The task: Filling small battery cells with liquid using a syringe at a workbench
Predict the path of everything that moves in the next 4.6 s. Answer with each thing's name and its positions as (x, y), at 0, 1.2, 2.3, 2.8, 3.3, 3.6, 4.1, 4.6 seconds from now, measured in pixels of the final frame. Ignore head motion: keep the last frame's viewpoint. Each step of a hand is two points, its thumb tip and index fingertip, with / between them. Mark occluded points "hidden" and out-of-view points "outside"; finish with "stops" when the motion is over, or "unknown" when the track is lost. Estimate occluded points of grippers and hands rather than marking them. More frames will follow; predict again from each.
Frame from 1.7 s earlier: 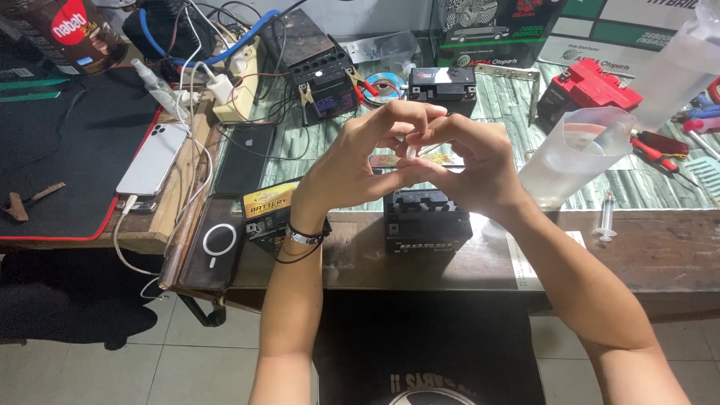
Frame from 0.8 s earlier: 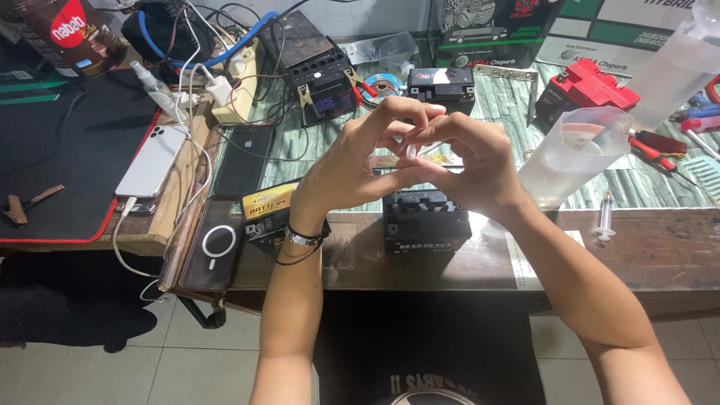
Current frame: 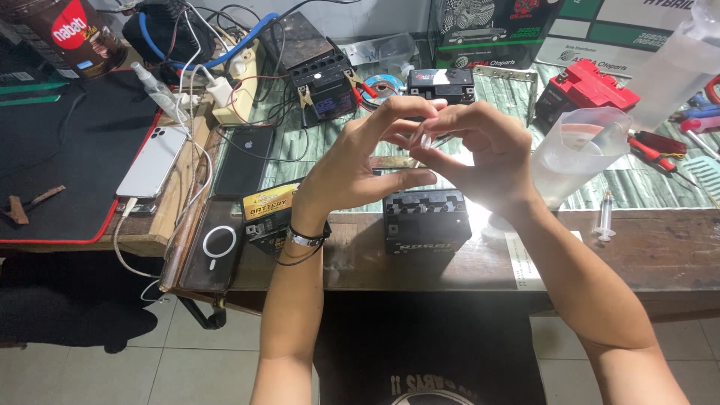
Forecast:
thin syringe with blue tip: (425, 139) outside (696, 237) (704, 243) stops
wider clear syringe: (605, 217) (605, 217) (605, 217) (614, 221) (656, 235) (680, 239) (687, 248) (687, 248)
thin clear syringe: hidden (434, 152) (434, 152) (434, 152) (434, 152) (434, 152) (434, 152) (418, 157)
left hand: (437, 179)/(438, 113) (320, 127)/(371, 125) (380, 244)/(372, 227) (388, 244)/(373, 224) (399, 252)/(371, 220) (398, 251)/(371, 220) (404, 251)/(375, 217) (430, 278)/(364, 209)
right hand: (417, 158)/(426, 129) outside (702, 253)/(712, 255) (598, 221)/(623, 220) (660, 245)/(665, 246) (686, 253)/(689, 255) (692, 237)/outside (433, 155)/(427, 155)

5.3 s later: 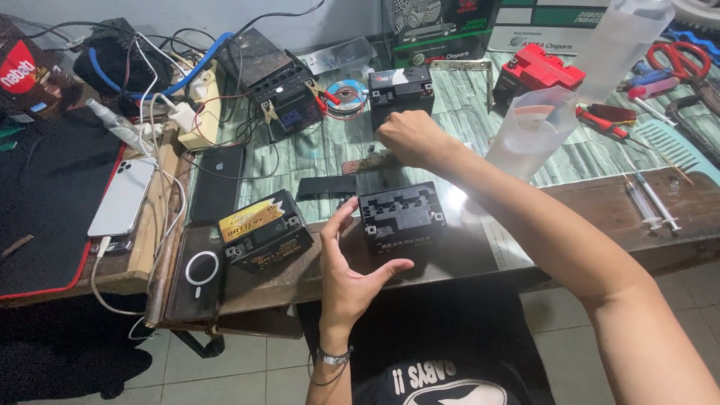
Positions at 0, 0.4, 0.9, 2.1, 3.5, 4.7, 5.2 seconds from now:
thin clear syringe: (386, 135) (384, 116) outside (672, 198) (675, 206) stops
red and black screwdriver: (605, 126) (605, 126) (605, 126) (605, 126) outside outside outside
left hand: (411, 266)/(346, 207) (407, 261)/(353, 203) (415, 264)/(354, 205) (418, 262)/(359, 207) (419, 261)/(362, 205) (416, 260)/(359, 203) (414, 261)/(354, 202)
right hand: (401, 144)/(398, 146) (395, 122)/(396, 127) outside (691, 180)/(692, 184) outside (605, 92)/(625, 45) (607, 91)/(610, 45)

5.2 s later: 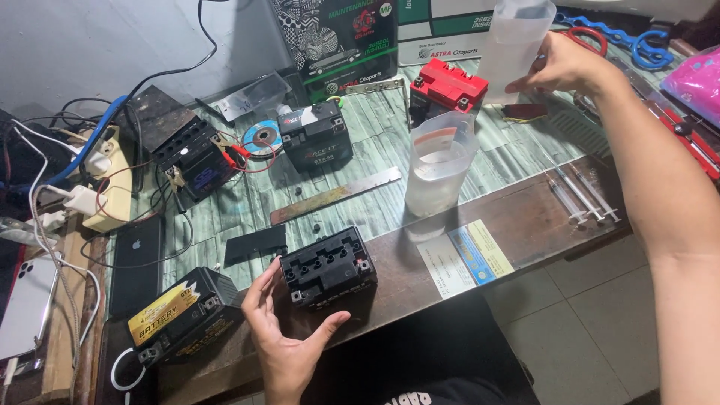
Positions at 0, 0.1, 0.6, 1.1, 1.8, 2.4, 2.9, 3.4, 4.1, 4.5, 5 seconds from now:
dark red flat tool: (524, 111) (524, 111) (524, 111) (524, 111) (524, 111) (516, 129) (512, 130) (570, 88) outside outside outside
right hand: (512, 92)/(504, 47) (514, 91)/(505, 50) (517, 88)/(503, 55) (505, 161)/(472, 76) (528, 116)/(525, 97) (516, 139)/(513, 128) (532, 143)/(518, 133) (572, 102)/(569, 79) outside outside outside

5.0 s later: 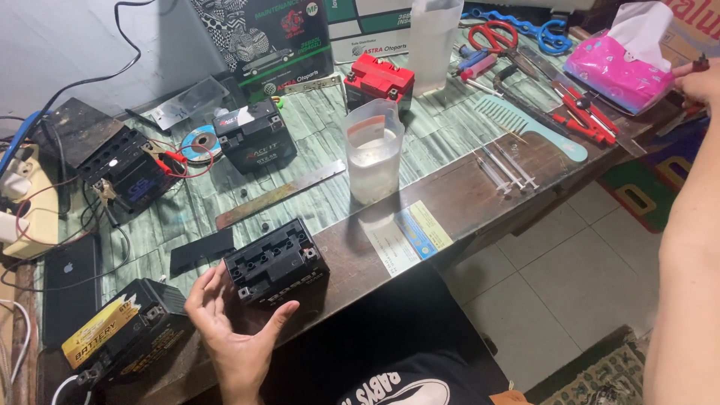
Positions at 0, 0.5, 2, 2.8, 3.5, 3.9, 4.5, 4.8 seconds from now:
red and black screwdriver: (581, 127) (581, 127) (581, 127) (594, 134) (585, 125) (593, 125) stops
dark red flat tool: (698, 65) (706, 68) (638, 120) stops
red utility knife: (586, 109) (586, 109) (586, 109) (586, 109) (586, 109) (598, 114) (605, 123) (592, 115)
left hand: (292, 304)/(212, 271) (297, 311)/(218, 277) (298, 320)/(217, 285) stops
right hand: (660, 72)/(664, 72) (685, 76)/(686, 96) (636, 151)/(642, 138) (615, 139)/(619, 132) (600, 136)/(610, 135) (605, 135)/(613, 133) (598, 129)/(609, 123) (559, 128)/(573, 123)

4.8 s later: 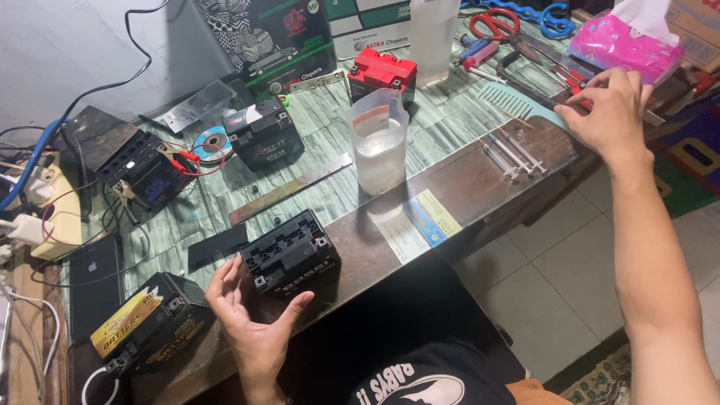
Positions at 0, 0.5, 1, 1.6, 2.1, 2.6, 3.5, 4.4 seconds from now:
pink tube with red cap: (480, 55) (480, 55) (480, 55) (480, 55) (480, 55) (468, 62) hidden (522, 67)
right hand: (555, 109)/(569, 103) (551, 106)/(562, 105) (546, 105)/(560, 107) (534, 92)/(551, 94) (487, 74)/(500, 67) (460, 68)/(470, 63) (474, 61)/(475, 64) (565, 81)/(542, 78)

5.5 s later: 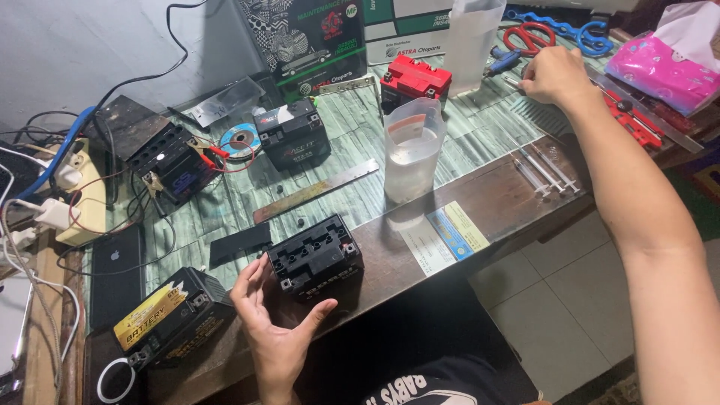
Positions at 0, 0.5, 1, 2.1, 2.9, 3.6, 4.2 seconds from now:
slim white syringe: (513, 82) (568, 144) (567, 158) (568, 161) (568, 161) (568, 161) hidden
right hand: (522, 84)/(527, 87) (566, 140)/(579, 146) (568, 156)/(577, 160) (535, 89)/(538, 82) (518, 68)/(509, 61) (519, 16)/(508, 1) (437, 184)/(425, 135)

